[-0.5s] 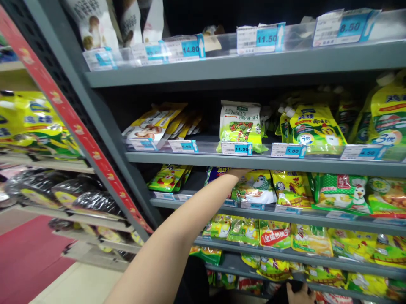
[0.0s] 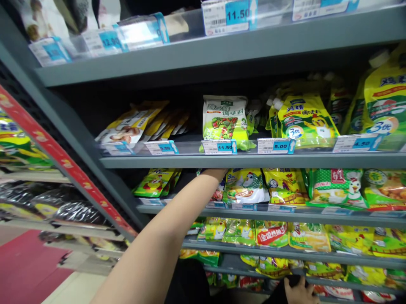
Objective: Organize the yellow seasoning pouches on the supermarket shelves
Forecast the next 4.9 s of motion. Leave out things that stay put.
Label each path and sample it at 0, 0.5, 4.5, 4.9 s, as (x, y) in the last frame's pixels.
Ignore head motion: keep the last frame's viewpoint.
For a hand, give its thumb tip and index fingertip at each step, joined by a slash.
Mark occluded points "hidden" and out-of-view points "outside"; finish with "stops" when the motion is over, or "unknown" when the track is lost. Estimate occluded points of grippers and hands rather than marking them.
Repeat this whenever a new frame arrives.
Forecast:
bunch of yellow-green spouted pouches: hidden hidden (164, 303) outside

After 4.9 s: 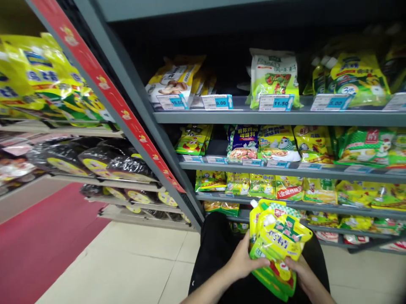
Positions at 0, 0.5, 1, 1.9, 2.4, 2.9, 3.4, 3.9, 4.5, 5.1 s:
bunch of yellow-green spouted pouches: (276, 245) (310, 257) (306, 255) (314, 262) (301, 252) (288, 242) (273, 230) (251, 227) (256, 228) (259, 231)
small yellow seasoning packet: hidden (307, 237) (306, 235) (288, 228) (212, 185) (213, 181) stops
yellow pouch with green checkered top: hidden hidden hidden hidden hidden hidden (304, 216) (278, 212) (283, 210) (292, 220)
left hand: (269, 266)/(260, 230) (304, 283)/(304, 250) (300, 281)/(301, 244) (273, 236)/(275, 234) (209, 185)/(202, 184) (243, 205)/(236, 192) (263, 244)/(266, 229) (235, 231)/(237, 220) (250, 255)/(246, 229) (247, 241)/(255, 236)
right hand: (285, 257)/(274, 246) (317, 280)/(311, 245) (304, 272)/(326, 244) (309, 272)/(312, 259) unknown

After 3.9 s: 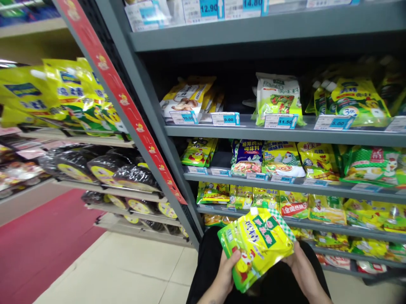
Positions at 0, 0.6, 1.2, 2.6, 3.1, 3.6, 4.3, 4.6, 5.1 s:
bunch of yellow-green spouted pouches: (254, 247) (260, 248) (263, 252) hidden (200, 242) (178, 224) (198, 226) (218, 227) (219, 236)
yellow pouch with green checkered top: (282, 231) (288, 229) (298, 241) hidden (240, 263) (238, 249) (236, 224) (249, 219) (263, 216)
left hand: (237, 251)/(238, 238) (253, 281)/(248, 249) (249, 264)/(258, 258) unknown
right hand: (294, 240)/(283, 229) (286, 250)/(273, 242) (298, 248)/(292, 239) unknown

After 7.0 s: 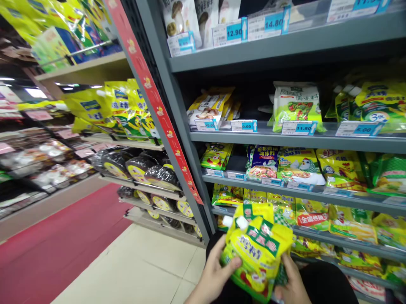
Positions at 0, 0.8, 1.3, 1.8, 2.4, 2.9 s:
bunch of yellow-green spouted pouches: (256, 253) (231, 160) (237, 160) stops
yellow pouch with green checkered top: (279, 232) (354, 277) (350, 255) (350, 249) (301, 168) (299, 165)
left hand: (236, 255)/(231, 230) (235, 158)/(227, 155) (245, 161)/(226, 154) (245, 159)/(228, 153) (299, 165)/(291, 151) (293, 161)/(288, 152)
right hand: (272, 300)/(271, 253) outside/(373, 270) (393, 284)/(376, 249) (369, 266)/(370, 239) (300, 164)/(308, 160) (304, 172)/(305, 157)

